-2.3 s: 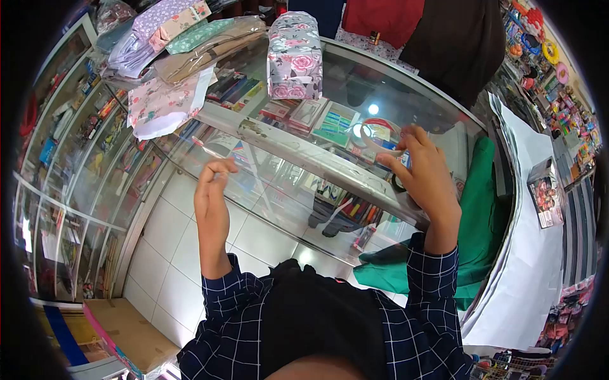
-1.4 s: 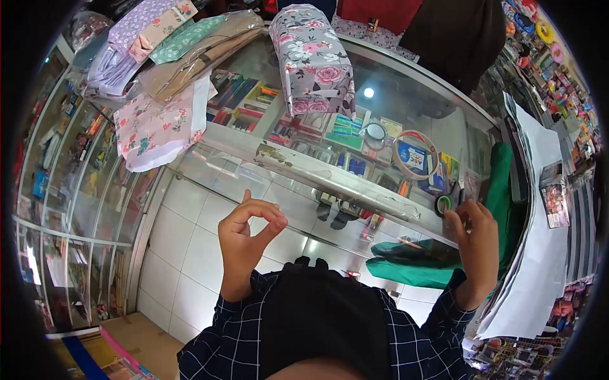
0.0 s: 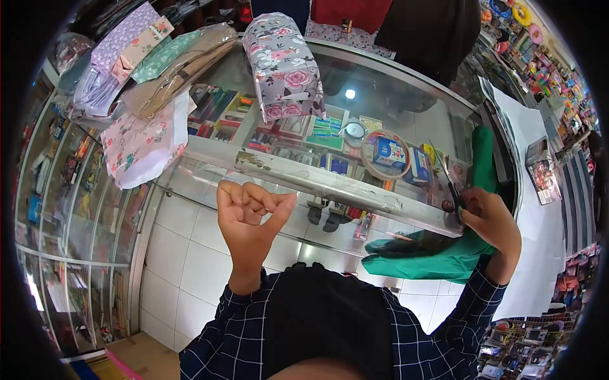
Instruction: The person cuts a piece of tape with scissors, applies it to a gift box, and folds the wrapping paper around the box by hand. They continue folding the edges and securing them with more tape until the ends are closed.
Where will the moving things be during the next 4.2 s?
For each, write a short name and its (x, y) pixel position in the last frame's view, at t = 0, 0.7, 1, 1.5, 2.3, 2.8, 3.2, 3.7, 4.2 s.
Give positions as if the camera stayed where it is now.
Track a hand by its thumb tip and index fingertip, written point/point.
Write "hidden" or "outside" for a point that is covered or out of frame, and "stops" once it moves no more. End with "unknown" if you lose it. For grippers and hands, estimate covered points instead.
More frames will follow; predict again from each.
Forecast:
black and green scissors: (451, 185) (356, 239) (350, 227) (348, 225) (371, 229) (436, 155) (437, 157) stops
roll of clear tape: (385, 154) (385, 154) (385, 154) (385, 154) (385, 154) (385, 154) (400, 135) (438, 133) (438, 133)
left hand: (290, 204)/(246, 198) (287, 190)/(243, 191) (283, 189)/(240, 191) (281, 188)/(241, 192) (247, 194)/(218, 187) (250, 200)/(223, 192) (240, 214)/(217, 200) (226, 228)/(213, 207) (217, 234)/(205, 219)
right hand: (463, 213)/(466, 198) (375, 278)/(345, 262) (366, 258)/(336, 254) (358, 257)/(337, 255) (425, 225)/(361, 274) (448, 175)/(453, 162) (405, 156)/(408, 153) (332, 216)/(315, 190) (295, 239)/(288, 234)

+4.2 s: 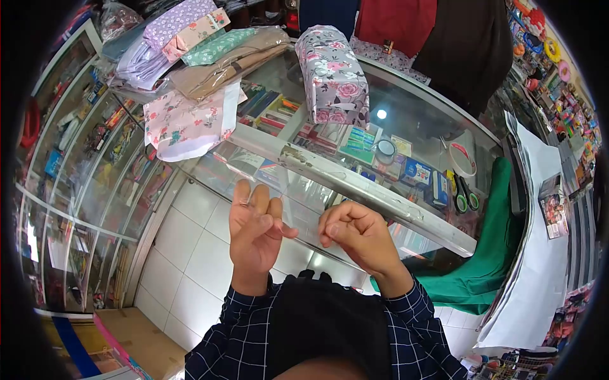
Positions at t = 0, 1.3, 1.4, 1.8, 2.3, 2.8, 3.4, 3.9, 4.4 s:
strip of clear tape: (306, 234) (362, 186) (344, 173) (309, 137) (316, 137) (322, 139) (333, 145) (352, 145) (365, 147)
left hand: (262, 211)/(250, 197) (304, 167)/(291, 167) (295, 145)/(280, 150) (283, 108)/(259, 90) (295, 108)/(279, 81) (306, 110)/(287, 73) (312, 112)/(328, 70) (317, 98)/(353, 87) (393, 105)/(385, 93)
right hand: (330, 228)/(324, 224) (414, 203)/(417, 197) (391, 200)/(397, 193) (339, 169)/(345, 162) (339, 173)/(347, 167) (343, 177)/(349, 171) (341, 185)/(348, 181) (367, 181)/(374, 175) (380, 183)/(385, 177)

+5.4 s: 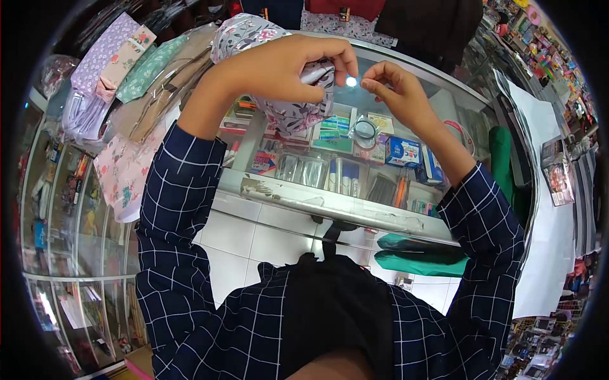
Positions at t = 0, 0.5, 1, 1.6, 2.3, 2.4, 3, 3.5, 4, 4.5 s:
box in grey floral wrapping paper: (278, 68) (276, 69) (274, 68) (272, 63) (268, 59) (268, 61) (269, 60) (268, 56) (267, 55) (263, 57)
strip of clear tape: (350, 86) (357, 84) (350, 78) (334, 79) hidden hidden hidden hidden hidden hidden
left hand: (314, 89)/(349, 76) (336, 75)/(343, 66) (333, 76)/(340, 69) (324, 74)/(343, 58) (315, 81)/(332, 58) (311, 77)/(325, 58) (281, 114)/(277, 60) (294, 100)/(293, 64) (261, 94)/(273, 65) (264, 91)/(273, 66)
right hand: (361, 84)/(362, 83) (371, 85)/(372, 84) (360, 75)/(360, 73) (332, 89)/(333, 64) (305, 79)/(288, 42) (301, 74)/(286, 39) (304, 107)/(284, 53) (323, 69)/(302, 42) (322, 80)/(309, 67) (319, 81)/(304, 72)

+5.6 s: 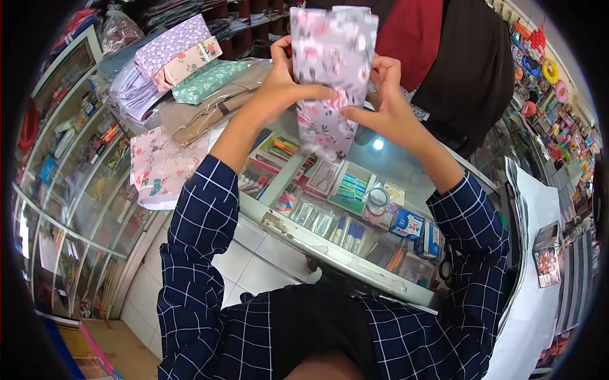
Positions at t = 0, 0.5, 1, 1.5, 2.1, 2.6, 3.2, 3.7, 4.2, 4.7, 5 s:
box in grey floral wrapping paper: (330, 81) (343, 138) (350, 134) (342, 133) (344, 140) (345, 135) (338, 132) stops
left hand: (334, 92)/(299, 40) (318, 163)/(332, 117) (338, 198)/(324, 165) (332, 195)/(340, 170) (359, 140)/(354, 118) (345, 154)/(343, 107) (326, 151)/(318, 98) (316, 158)/(311, 105) (317, 148)/(313, 118) (313, 165)/(308, 129) (314, 173)/(307, 134)
right hand: (341, 110)/(364, 61) (401, 191)/(388, 171) (352, 203)/(351, 185) (340, 191)/(334, 167) (369, 225)/(368, 219) (356, 148)/(351, 119) (355, 145)/(348, 120) (339, 143)/(341, 118) (337, 145)/(335, 115) (333, 154)/(327, 118) (330, 155)/(327, 118)

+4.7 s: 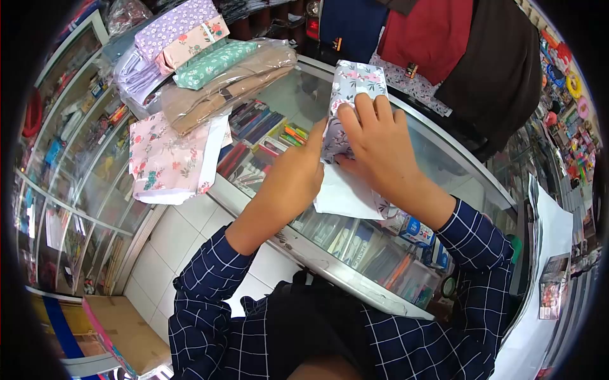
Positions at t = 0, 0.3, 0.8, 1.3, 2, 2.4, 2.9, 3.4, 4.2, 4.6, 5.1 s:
box in grey floral wrapping paper: (354, 128) (355, 129) (346, 126) (347, 128) (349, 127) (345, 132) (342, 131) stops
left hand: (321, 166)/(318, 124) (321, 176)/(317, 130) (322, 203)/(323, 151) (368, 144)/(390, 124) (375, 135)/(378, 127) (370, 138)/(377, 127) (369, 136)/(376, 123) (370, 134)/(375, 122) (371, 131)/(371, 128) (377, 132)/(374, 125) (379, 127)/(370, 123)
right hand: (345, 155)/(341, 114) (341, 155)/(341, 114) (353, 158)/(343, 119) (370, 150)/(382, 122) (381, 152)/(389, 154) (371, 157)/(380, 139) (373, 159)/(382, 135) (367, 152)/(379, 136) (388, 188)/(397, 190) (380, 147)/(396, 152) (389, 192)/(398, 195)

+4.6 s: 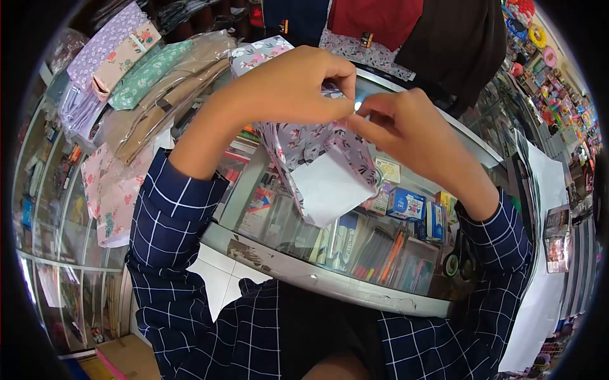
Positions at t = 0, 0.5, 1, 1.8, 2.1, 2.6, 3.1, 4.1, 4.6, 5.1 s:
box in grey floral wrapping paper: (299, 119) (297, 121) (301, 126) (278, 119) (279, 124) (281, 118) (284, 111) (278, 106) stops
left hand: (342, 109)/(337, 101) (345, 103)/(333, 100) (325, 108)/(351, 93) (248, 151)/(235, 159) (240, 210)/(234, 198) (222, 224)/(235, 212) (246, 194)/(234, 193) (249, 203)/(247, 186) (250, 193)/(260, 170) (247, 204)/(250, 185)
right hand: (350, 128)/(370, 129) (370, 178)/(381, 179) (384, 174)/(389, 154) (263, 129)/(236, 102) (262, 128)/(239, 102) (345, 232)/(337, 224) (345, 195)/(334, 176) (341, 193)/(315, 170) (331, 199)/(311, 181) (342, 199)/(322, 179)

